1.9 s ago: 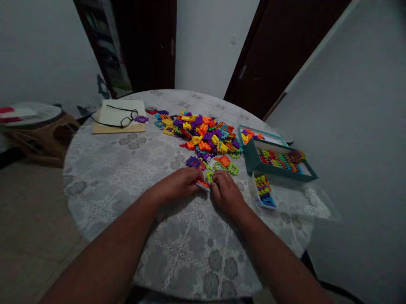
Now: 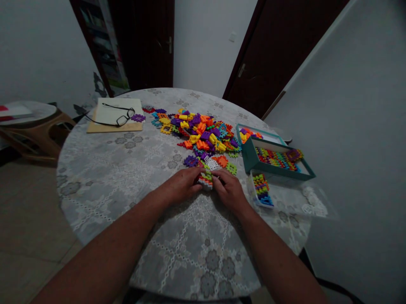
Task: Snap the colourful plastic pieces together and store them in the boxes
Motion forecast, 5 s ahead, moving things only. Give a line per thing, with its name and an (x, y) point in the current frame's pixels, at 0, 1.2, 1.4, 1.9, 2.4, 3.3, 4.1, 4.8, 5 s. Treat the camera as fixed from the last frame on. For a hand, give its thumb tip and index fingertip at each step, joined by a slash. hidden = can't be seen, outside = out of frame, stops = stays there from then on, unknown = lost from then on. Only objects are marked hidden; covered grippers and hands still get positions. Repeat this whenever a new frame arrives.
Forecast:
stack of white, red and green gear tiles: (206, 180) (206, 179) (206, 179) (208, 179) (211, 177) hidden hidden (287, 153) (286, 152)
left hand: (200, 187)/(209, 175) (200, 186)/(209, 168) (200, 186)/(210, 169) (198, 185)/(209, 169) (201, 182)/(208, 167) (201, 183)/(207, 173) (200, 184)/(207, 178) stops
right hand: (214, 179)/(209, 175) (206, 189)/(205, 171) (206, 187)/(205, 172) (205, 186)/(204, 173) (207, 186)/(209, 177) (288, 147)/(294, 150) (290, 148)/(300, 148) (291, 160)/(290, 162) (287, 161)/(283, 163)

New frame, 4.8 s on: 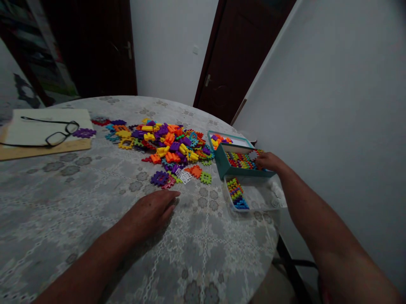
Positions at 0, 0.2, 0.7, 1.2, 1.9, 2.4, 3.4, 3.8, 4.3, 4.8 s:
stack of purple, green and red gear tiles: (160, 178) (160, 178) (160, 178) (162, 180) (169, 188) (169, 191) (162, 183) (164, 187) (170, 197) (165, 199)
left hand: (173, 206)/(180, 199) (172, 205)/(180, 199) (170, 199)/(176, 193) (155, 188)/(159, 174) (167, 198)/(169, 187) (166, 200)/(172, 187) (158, 185)/(159, 183) (160, 188)/(164, 187) (163, 202)/(171, 192) (159, 205)/(164, 202)
right hand: (257, 161)/(257, 163) (255, 163)/(252, 164) (254, 162)/(250, 163) (247, 158)/(242, 156) (181, 186)/(181, 178) (181, 199)/(176, 187) (198, 198)/(191, 188) (198, 181)/(194, 179) (182, 209)/(165, 195) (185, 197)/(179, 185)

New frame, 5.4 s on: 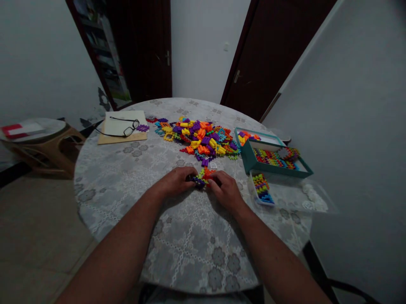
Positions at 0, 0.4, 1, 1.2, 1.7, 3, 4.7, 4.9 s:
stack of purple, green and red gear tiles: (199, 181) (199, 183) (199, 184) (198, 184) (199, 182) (200, 181) (204, 180) (208, 182)
left hand: (194, 185)/(197, 182) (196, 185)/(200, 185) (197, 187)/(201, 184) (197, 187)/(201, 184) (197, 187)/(201, 185) (194, 187)/(203, 181) (202, 186)/(203, 181) (204, 188)/(205, 182)
right hand: (210, 180)/(208, 181) (212, 181)/(203, 176) (214, 181)/(212, 169) (216, 179)/(212, 173) (220, 180)/(217, 180) (209, 182)/(206, 181) (204, 187)/(203, 177) (206, 187)/(205, 182)

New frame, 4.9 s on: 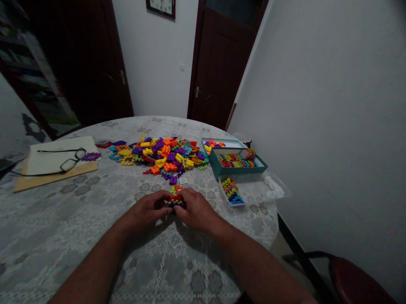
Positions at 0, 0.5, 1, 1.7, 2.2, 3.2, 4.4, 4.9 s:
stack of purple, green and red gear tiles: (176, 203) (235, 152) (237, 150) (240, 147) (240, 155) stops
green and orange triangle tiles: (176, 189) (176, 189) (176, 189) (176, 189) (176, 189) (175, 192) (173, 202) (175, 200)
left hand: (173, 210)/(175, 203) (171, 196)/(169, 199) (171, 196)/(169, 199) (170, 197)/(170, 198) (170, 199)/(171, 198) (169, 201)/(173, 190) (173, 197)/(174, 184) (178, 202)/(179, 191)
right hand: (177, 209)/(175, 203) (236, 151)/(238, 148) (241, 152)/(245, 148) (235, 152)/(235, 148) (191, 201)/(188, 195) (181, 195)/(182, 189) (181, 200)/(173, 195) (185, 200)/(180, 200)

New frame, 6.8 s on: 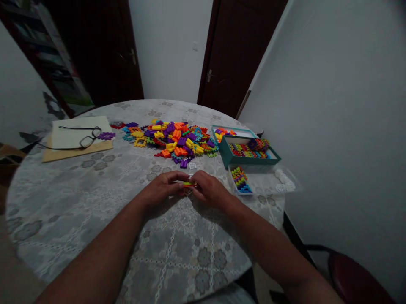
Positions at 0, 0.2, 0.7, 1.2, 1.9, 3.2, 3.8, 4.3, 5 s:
green and orange triangle tiles: (188, 184) (211, 178) (249, 188) (246, 187) hidden (246, 189) stops
left hand: (189, 186)/(190, 180) (189, 185)/(189, 178) (189, 185)/(189, 179) (190, 185)/(189, 179) (178, 177)/(179, 177) (187, 194)/(188, 188) (184, 190)/(187, 187) (187, 190)/(188, 190) (184, 187)/(186, 186)
right hand: (194, 188)/(191, 186) (218, 180)/(218, 179) (255, 188)/(253, 187) (250, 187)/(248, 185) (229, 203)/(223, 200) (198, 189)/(196, 183) (195, 191)/(198, 191) (192, 191)/(187, 183) (193, 182)/(194, 178)

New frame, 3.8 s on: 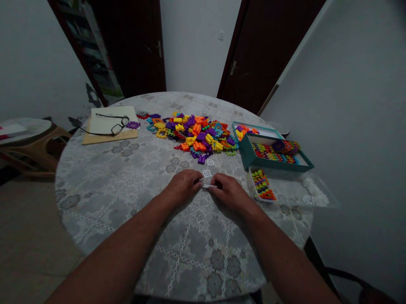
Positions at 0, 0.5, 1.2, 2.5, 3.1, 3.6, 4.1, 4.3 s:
bunch of small white square inserts: (208, 186) (204, 181) (204, 180) (203, 180) (203, 180) (202, 177) (201, 178) (205, 178)
right hand: (211, 188)/(214, 189) (208, 187)/(204, 179) (209, 178)/(210, 174) (211, 165)/(212, 162) (210, 179)/(206, 177) (210, 181)/(200, 175) (204, 181)/(200, 177) (211, 179)/(208, 175)

